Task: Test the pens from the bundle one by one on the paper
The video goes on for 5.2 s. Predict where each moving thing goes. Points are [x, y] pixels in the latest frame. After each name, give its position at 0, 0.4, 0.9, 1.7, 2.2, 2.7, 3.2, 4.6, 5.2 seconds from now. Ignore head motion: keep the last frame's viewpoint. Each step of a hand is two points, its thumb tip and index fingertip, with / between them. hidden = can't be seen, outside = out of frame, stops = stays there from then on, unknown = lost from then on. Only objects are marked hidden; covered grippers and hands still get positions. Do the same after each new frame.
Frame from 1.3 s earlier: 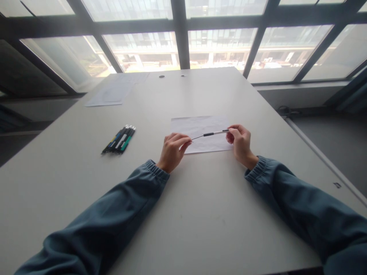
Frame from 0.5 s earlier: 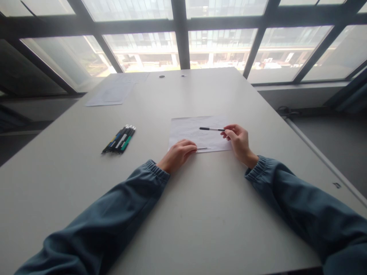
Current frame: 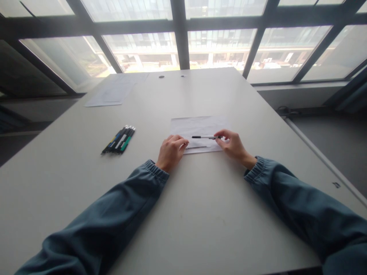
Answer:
white pen with black grip: [206, 137] [206, 140] [206, 141] [206, 141] [206, 141] [206, 141] [206, 141] [215, 132] [215, 130]
thin pen refill: [196, 147] [196, 147] [196, 147] [196, 147] [196, 147] [196, 147] [197, 147] [188, 133] [188, 134]
left hand: [188, 144]/[190, 144] [188, 145]/[190, 146] [185, 142]/[184, 141] [181, 140]/[185, 135] [184, 139]/[187, 138] [187, 141]/[189, 141] [190, 146]/[191, 145] [181, 136]/[182, 137] [180, 136]/[182, 137]
right hand: [216, 139]/[214, 137] [217, 142]/[212, 140] [217, 143]/[213, 141] [220, 139]/[214, 138] [222, 136]/[217, 136] [221, 136]/[216, 136] [215, 140]/[213, 140] [222, 133]/[221, 131] [223, 132]/[222, 130]

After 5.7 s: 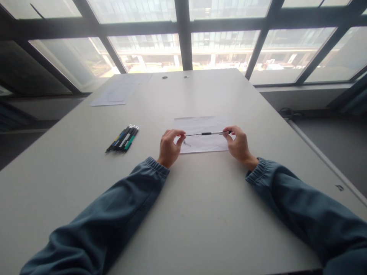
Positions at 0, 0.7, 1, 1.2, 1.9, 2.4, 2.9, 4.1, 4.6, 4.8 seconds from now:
white pen with black grip: [216, 133] [207, 141] [210, 145] [210, 147] [213, 144] [212, 144] stops
left hand: [185, 136]/[185, 135] [193, 141]/[193, 138] [196, 145]/[196, 144] [197, 147]/[197, 146] [187, 144]/[188, 143] [190, 144]/[190, 145] [192, 144]/[191, 145] [195, 146]/[196, 143] [195, 145]/[193, 141] [193, 145]/[193, 145]
right hand: [225, 134]/[223, 132] [214, 143]/[212, 142] [210, 148]/[210, 146] [210, 147]/[210, 149] [213, 145]/[213, 147] [213, 145]/[212, 148] [212, 146]/[211, 148] stops

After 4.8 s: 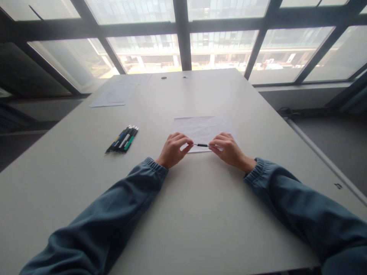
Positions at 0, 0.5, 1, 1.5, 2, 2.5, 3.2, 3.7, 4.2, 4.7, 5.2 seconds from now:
left hand: [193, 145]/[192, 145] [190, 140]/[191, 135] [185, 142]/[185, 140] [193, 140]/[192, 139] [194, 142]/[193, 141] [196, 144]/[195, 143] [196, 146]/[196, 145] [197, 146]/[197, 146] [196, 147]/[196, 148] [195, 144]/[193, 143] [196, 145]/[193, 149]

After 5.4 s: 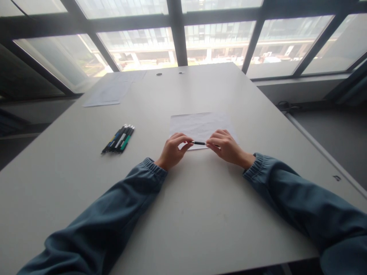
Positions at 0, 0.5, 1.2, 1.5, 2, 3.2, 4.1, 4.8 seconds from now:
left hand: [194, 143]/[194, 143] [192, 142]/[191, 141] [194, 143]/[190, 147] [195, 145]/[192, 145] [195, 146]/[191, 140] [194, 145]/[193, 144] [196, 147]/[191, 152] [195, 147]/[193, 147]

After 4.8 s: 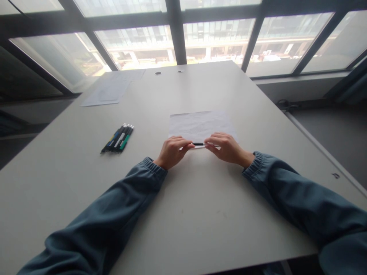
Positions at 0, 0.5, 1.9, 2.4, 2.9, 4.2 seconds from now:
white pen with black grip: [205, 144] [205, 137] [229, 137] [225, 133] [222, 138] [226, 134]
white sheet of paper: [201, 130] [201, 130] [206, 135] [215, 141] [216, 143] [216, 143]
left hand: [195, 146]/[193, 146] [192, 142]/[192, 146] [199, 158]/[205, 154] [206, 174]/[214, 167] [208, 177]/[217, 170] [207, 175]/[215, 170]
right hand: [206, 146]/[205, 146] [215, 133]/[209, 132] [228, 119]/[221, 123] [215, 128]/[213, 131] [204, 143]/[210, 145] [207, 136]/[213, 140]

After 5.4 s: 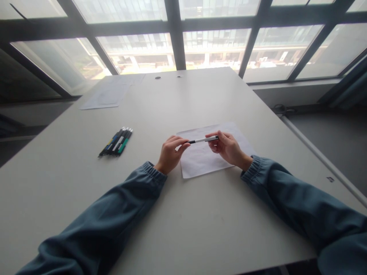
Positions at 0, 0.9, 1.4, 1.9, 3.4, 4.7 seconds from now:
white pen with black grip: [202, 140] [200, 137] [196, 138] [224, 110] [252, 108] [252, 106]
left hand: [191, 144]/[190, 144] [187, 141]/[186, 138] [185, 140]/[185, 137] [188, 143]/[187, 134] [193, 152]/[195, 147] [192, 152]/[194, 148]
right hand: [217, 130]/[207, 137] [215, 131]/[212, 133] [209, 140]/[206, 139] [234, 116]/[233, 116] [254, 113]/[256, 114] [249, 112]/[246, 111]

